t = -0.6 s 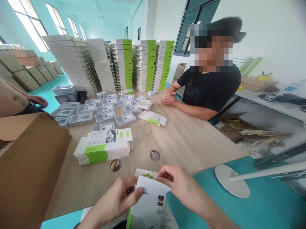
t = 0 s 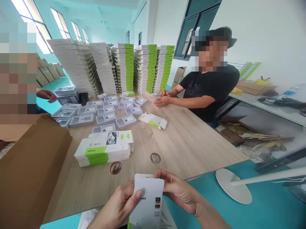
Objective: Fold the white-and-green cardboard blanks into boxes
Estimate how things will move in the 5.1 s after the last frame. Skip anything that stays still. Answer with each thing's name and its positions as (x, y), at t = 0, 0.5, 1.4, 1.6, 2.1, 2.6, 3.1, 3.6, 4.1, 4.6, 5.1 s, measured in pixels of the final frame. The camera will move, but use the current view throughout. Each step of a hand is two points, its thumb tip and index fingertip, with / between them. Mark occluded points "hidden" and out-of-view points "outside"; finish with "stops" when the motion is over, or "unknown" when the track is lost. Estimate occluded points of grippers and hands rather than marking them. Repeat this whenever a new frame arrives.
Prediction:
white-and-green cardboard box blank: (146, 202) (147, 203) (140, 196) (139, 196) (139, 198) (139, 189) (136, 170) (138, 163) (141, 164) (140, 160) (138, 156)
left hand: (143, 189)/(142, 206) (146, 191)/(136, 203) (131, 178)/(134, 171) (129, 177)/(130, 167) (131, 179)/(132, 170) (135, 176)/(136, 173) (125, 158)/(127, 158) (126, 155)/(129, 154) (130, 156)/(133, 154) (126, 156)/(137, 156) (136, 149)/(135, 145)
right hand: (154, 186)/(156, 182) (153, 196)/(142, 169) (150, 168)/(146, 177) (146, 170)/(144, 166) (138, 182)/(141, 173) (147, 167)/(145, 172) (147, 163)/(143, 164) (148, 156)/(143, 154) (152, 156)/(147, 157) (150, 153)/(144, 155) (155, 144)/(144, 144)

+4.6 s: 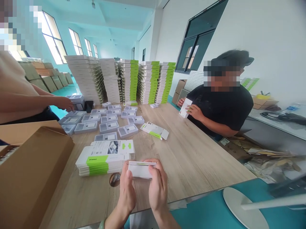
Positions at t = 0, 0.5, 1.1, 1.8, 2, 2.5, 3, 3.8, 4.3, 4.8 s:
white-and-green cardboard box blank: (141, 172) (140, 167) (141, 172) (151, 148) (154, 139) (155, 135) stops
white-and-green cardboard box blank: (106, 151) (106, 151) (106, 151) (106, 151) (106, 151) (106, 152) (113, 188) (131, 186) (134, 194) (132, 180)
left hand: (127, 166)/(138, 167) (137, 160)/(137, 156) (133, 160)/(129, 154) (125, 190)/(127, 194) (125, 189)/(127, 195) (124, 189)/(126, 196) (107, 180)/(120, 180) (130, 201)/(144, 178) (128, 213)/(143, 178) (130, 175)/(132, 174)
right hand: (151, 164)/(145, 166) (156, 155)/(146, 154) (153, 179)/(152, 173) (144, 160)/(139, 155) (147, 150)/(144, 146) (121, 161)/(119, 155) (144, 166)/(132, 169) (137, 170)/(131, 160) (137, 175)/(139, 169) (141, 164)/(134, 162)

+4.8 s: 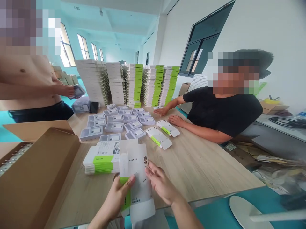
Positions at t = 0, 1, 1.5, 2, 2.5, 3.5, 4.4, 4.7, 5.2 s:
white-and-green cardboard box blank: (136, 179) (142, 195) (144, 200) (146, 201) (147, 207) (146, 205) (147, 208) (147, 214) (151, 217)
left hand: (134, 175)/(136, 174) (135, 190)/(127, 171) (134, 191)/(131, 183) (137, 191)/(132, 189) (139, 203)/(144, 191) (143, 181)/(141, 181) (140, 198)/(140, 191) (136, 198)/(138, 205) (138, 204)/(144, 211)
right hand: (145, 164)/(139, 163) (148, 185)/(148, 168) (152, 193)/(149, 179) (163, 174)/(156, 167) (148, 192)/(151, 189) (146, 196)/(144, 193) (152, 188)/(140, 175) (154, 196)/(139, 189) (153, 199)/(142, 184)

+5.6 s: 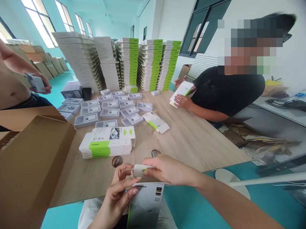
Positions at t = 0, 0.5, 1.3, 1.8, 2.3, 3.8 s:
white-and-green cardboard box blank: (146, 201) (145, 203) (148, 181) (141, 178) (140, 195) (134, 193)
left hand: (134, 189)/(140, 180) (133, 195)/(130, 179) (139, 190)/(145, 177) (134, 181)/(137, 169) (140, 184)/(144, 187) (124, 172)/(129, 167)
right hand: (146, 173)/(157, 173) (143, 175)/(156, 179) (142, 172)/(131, 146) (150, 166)/(162, 178) (147, 170)/(162, 185) (143, 171)/(147, 162)

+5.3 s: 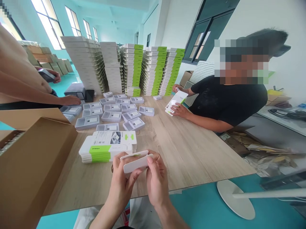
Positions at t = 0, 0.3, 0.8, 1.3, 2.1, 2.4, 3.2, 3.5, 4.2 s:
white-and-green cardboard box blank: (137, 168) (133, 161) (136, 161) (137, 157) (137, 158) (136, 158) (136, 154) stops
left hand: (139, 169)/(139, 158) (126, 157)/(130, 159) (127, 154)/(120, 158) (132, 153)/(132, 150) (128, 151)/(133, 152) (125, 153)/(129, 151) (128, 149)/(132, 147) unknown
right hand: (149, 156)/(147, 166) (142, 151)/(144, 163) (143, 153)/(148, 157) (147, 151)/(148, 150) (148, 152)/(141, 154) (145, 151)/(140, 156) (143, 148)/(138, 149) (143, 148)/(139, 152) (148, 144)/(140, 147)

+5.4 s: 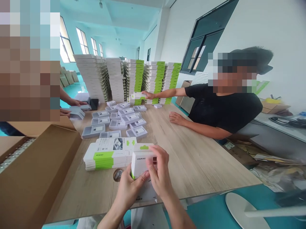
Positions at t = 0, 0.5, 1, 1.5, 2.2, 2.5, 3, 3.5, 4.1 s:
white-and-green cardboard box blank: (143, 174) (141, 174) (150, 168) (164, 153) (174, 105) (174, 105) hidden hidden hidden
white-and-green cardboard box blank: (110, 149) (110, 149) (110, 149) (112, 148) (118, 146) (130, 174) (131, 191) (130, 192) (134, 171)
left hand: (147, 171)/(145, 164) (141, 168)/(139, 164) (137, 174)/(137, 167) (110, 160)/(115, 156) (102, 158)/(104, 157) (118, 169)/(122, 174) (121, 193)/(135, 184) (120, 209)/(143, 178) (133, 171)/(136, 169)
right hand: (147, 162)/(147, 151) (147, 177)/(144, 171) (157, 171)/(156, 166) (172, 161)/(173, 158) (172, 168)/(166, 165) (157, 167)/(153, 160) (144, 161)/(147, 165) (145, 162)/(152, 166) (145, 161)/(136, 161)

